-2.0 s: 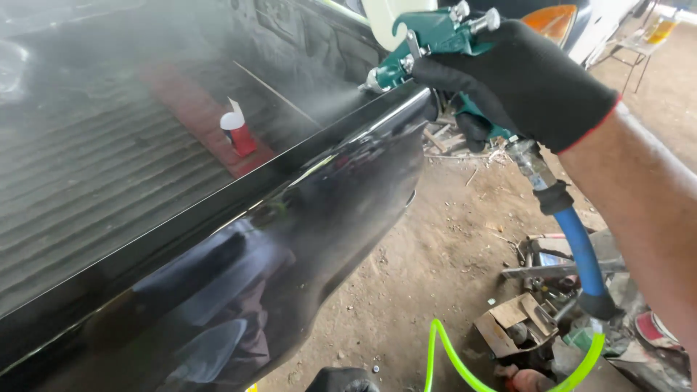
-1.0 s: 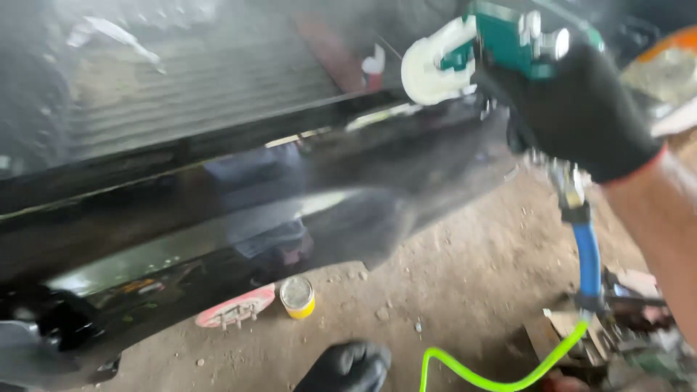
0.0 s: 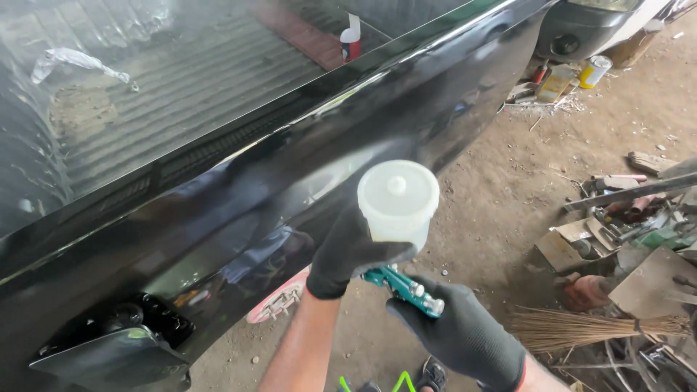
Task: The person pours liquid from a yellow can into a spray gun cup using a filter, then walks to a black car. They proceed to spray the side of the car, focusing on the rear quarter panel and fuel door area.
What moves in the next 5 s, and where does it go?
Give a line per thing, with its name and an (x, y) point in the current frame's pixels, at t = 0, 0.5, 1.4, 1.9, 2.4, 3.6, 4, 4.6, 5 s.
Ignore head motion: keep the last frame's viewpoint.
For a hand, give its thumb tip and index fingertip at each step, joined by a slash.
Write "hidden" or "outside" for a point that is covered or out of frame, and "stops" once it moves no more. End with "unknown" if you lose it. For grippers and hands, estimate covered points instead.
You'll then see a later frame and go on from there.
teal spray gun with white cup: (397, 272) (354, 349) (356, 352) (373, 365) (430, 359) outside outside outside outside
green coiled air hose: (403, 379) outside outside outside outside outside outside outside outside
left hand: (410, 252)/(407, 198) (361, 320)/(351, 266) (359, 334)/(341, 266) (395, 349)/(393, 306) outside/(463, 383) (578, 376)/(581, 313) (440, 387)/(394, 337) outside outside
right hand: (395, 307)/(392, 282) (391, 367)/(356, 353) (363, 342)/(350, 345) (370, 372)/(361, 371) (433, 350)/(421, 335) outside unknown

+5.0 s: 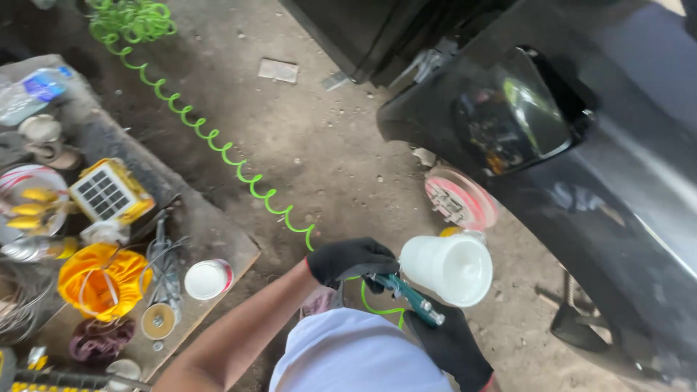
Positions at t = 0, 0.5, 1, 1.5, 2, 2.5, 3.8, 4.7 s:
teal spray gun with white cup: (412, 290) (471, 341) (488, 333) (527, 302) (565, 378) outside (543, 363) (585, 360)
green coiled air hose: (294, 226) (343, 249) (360, 262) (410, 304) (439, 368) (430, 305) (319, 350) (343, 297)
left hand: (395, 265)/(396, 278) (464, 298)/(461, 312) (480, 282)/(491, 297) (530, 315)/(525, 300) (580, 371)/(555, 366) (613, 377)/(572, 382) (568, 370)/(540, 364) (559, 352)/(579, 358)
right hand: (410, 315)/(412, 297) (452, 365)/(465, 337) (474, 360)/(481, 342) (492, 348)/(507, 318) outside outside outside (533, 352)/(550, 345)

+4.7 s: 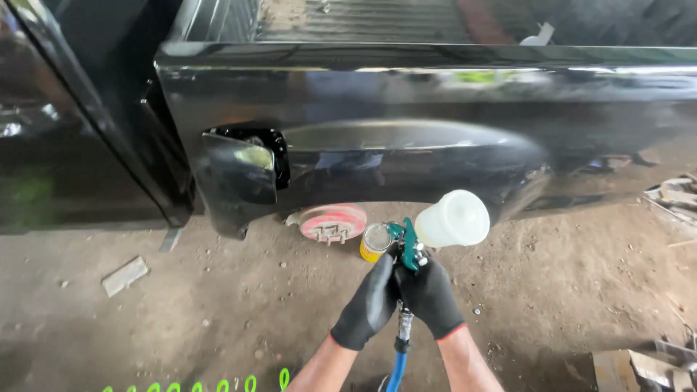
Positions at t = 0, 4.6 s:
green coiled air hose: (251, 383) (532, 303)
left hand: (385, 255)/(408, 245) (453, 321)/(440, 316)

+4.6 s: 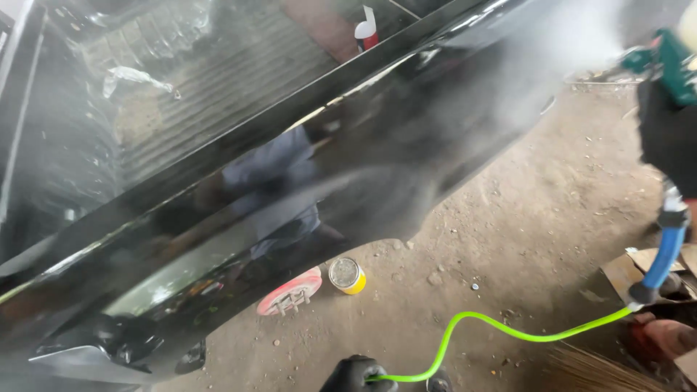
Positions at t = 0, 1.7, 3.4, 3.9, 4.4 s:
teal spray gun with white cup: hidden outside outside (561, 188) outside
green coiled air hose: (463, 316) outside (483, 320) outside outside

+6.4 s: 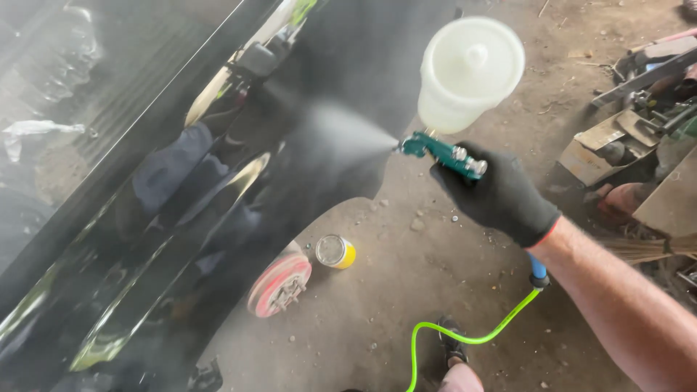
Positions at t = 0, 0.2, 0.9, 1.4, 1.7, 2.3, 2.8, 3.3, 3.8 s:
teal spray gun with white cup: (444, 147) (489, 74) (436, 174) (398, 246) outside outside outside outside outside
green coiled air hose: (427, 326) (444, 288) (441, 271) outside outside outside outside outside outside
right hand: (436, 176)/(440, 161) (475, 99)/(479, 83) unknown

